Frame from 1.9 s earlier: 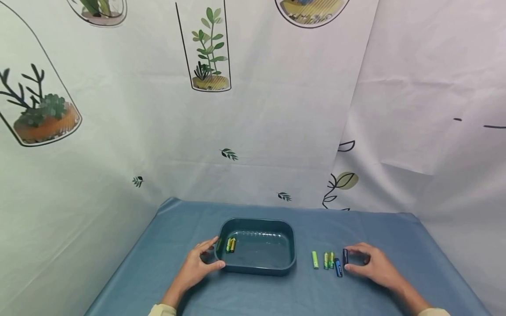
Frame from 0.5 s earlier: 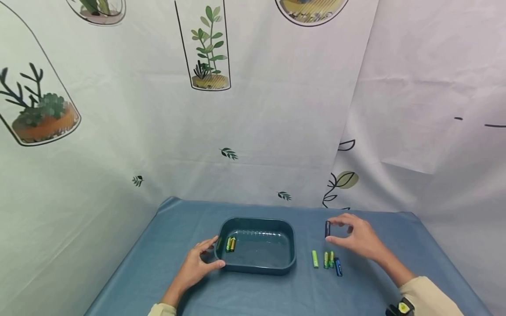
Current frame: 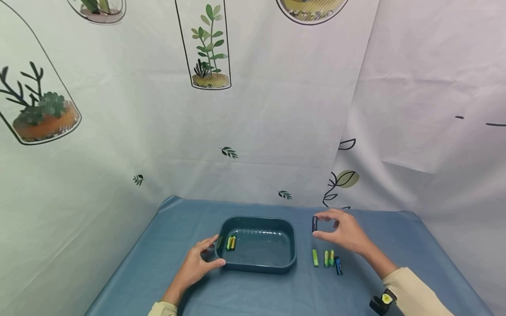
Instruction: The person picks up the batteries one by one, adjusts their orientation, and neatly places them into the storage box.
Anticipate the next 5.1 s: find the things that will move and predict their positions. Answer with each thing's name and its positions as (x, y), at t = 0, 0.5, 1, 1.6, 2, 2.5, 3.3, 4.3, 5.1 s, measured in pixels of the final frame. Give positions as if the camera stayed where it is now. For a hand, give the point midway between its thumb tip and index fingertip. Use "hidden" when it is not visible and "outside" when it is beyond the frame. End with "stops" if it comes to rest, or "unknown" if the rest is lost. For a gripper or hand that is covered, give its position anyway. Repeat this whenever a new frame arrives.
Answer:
dark navy battery: (315, 224) (302, 220) (290, 218) (275, 219) (267, 222) (260, 224) (250, 223) (243, 228) (238, 234)
right hand: (312, 228) (299, 224) (286, 222) (270, 223) (262, 226) (256, 228) (245, 226) (237, 233) (234, 239)

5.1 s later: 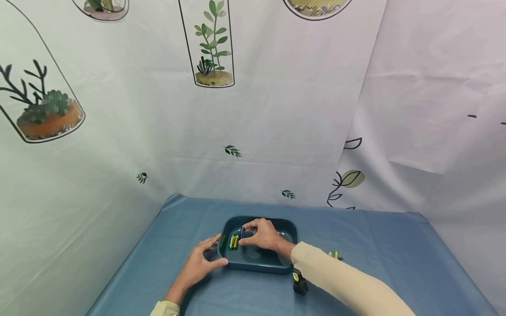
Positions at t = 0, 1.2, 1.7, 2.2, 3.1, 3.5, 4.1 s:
right hand: (237, 238) (234, 246) (234, 246) (234, 245) (245, 229) (272, 227) (328, 231)

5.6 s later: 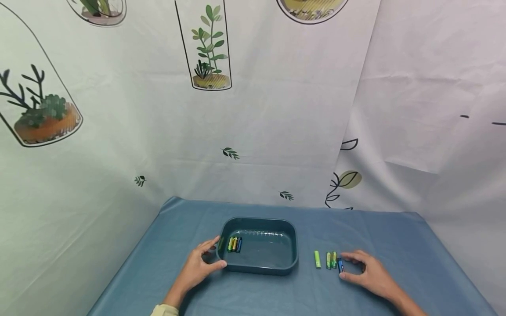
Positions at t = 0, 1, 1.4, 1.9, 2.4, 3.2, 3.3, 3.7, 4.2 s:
blue battery: (342, 267) (342, 268) (342, 267) (344, 265) (345, 261) (338, 241) (335, 238) (326, 231) (313, 226)
right hand: (338, 268) (338, 272) (338, 271) (340, 269) (341, 265) (334, 243) (332, 241) (323, 234) (309, 230)

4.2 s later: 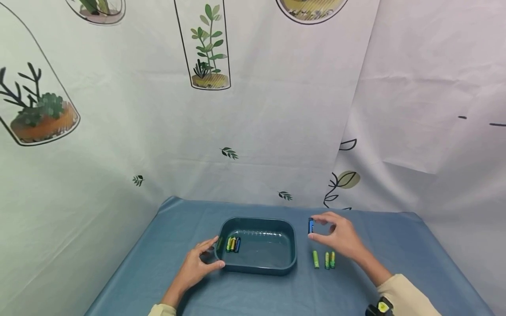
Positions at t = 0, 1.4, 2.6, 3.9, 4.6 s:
blue battery: (311, 226) (273, 221) (258, 225) (247, 232) (242, 237)
right hand: (308, 230) (267, 225) (252, 228) (241, 236) (236, 242)

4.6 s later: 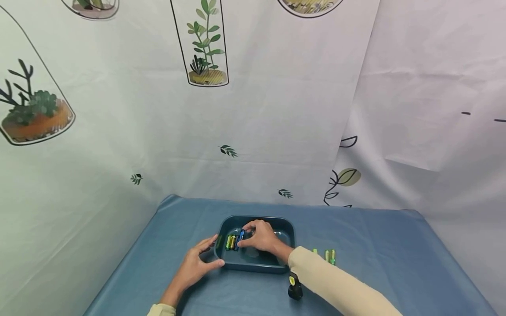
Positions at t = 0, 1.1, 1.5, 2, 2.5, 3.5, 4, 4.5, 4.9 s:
right hand: (235, 241) (234, 246) (234, 246) (234, 244) (239, 233) (318, 232) (334, 247) (334, 255) (333, 258)

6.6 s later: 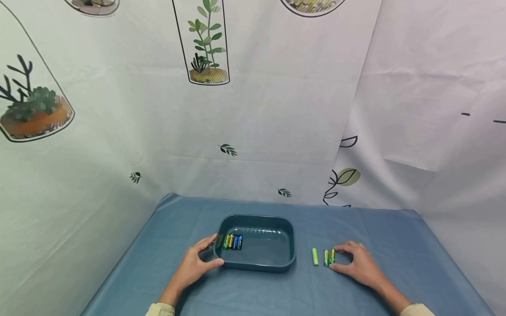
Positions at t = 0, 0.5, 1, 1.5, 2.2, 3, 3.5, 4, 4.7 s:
green and yellow battery: (332, 255) (335, 251) (334, 243) (327, 231) (303, 219) (279, 218) (270, 220) (261, 224) (252, 226)
right hand: (329, 261) (332, 256) (331, 248) (324, 236) (301, 224) (275, 223) (266, 225) (256, 228) (247, 230)

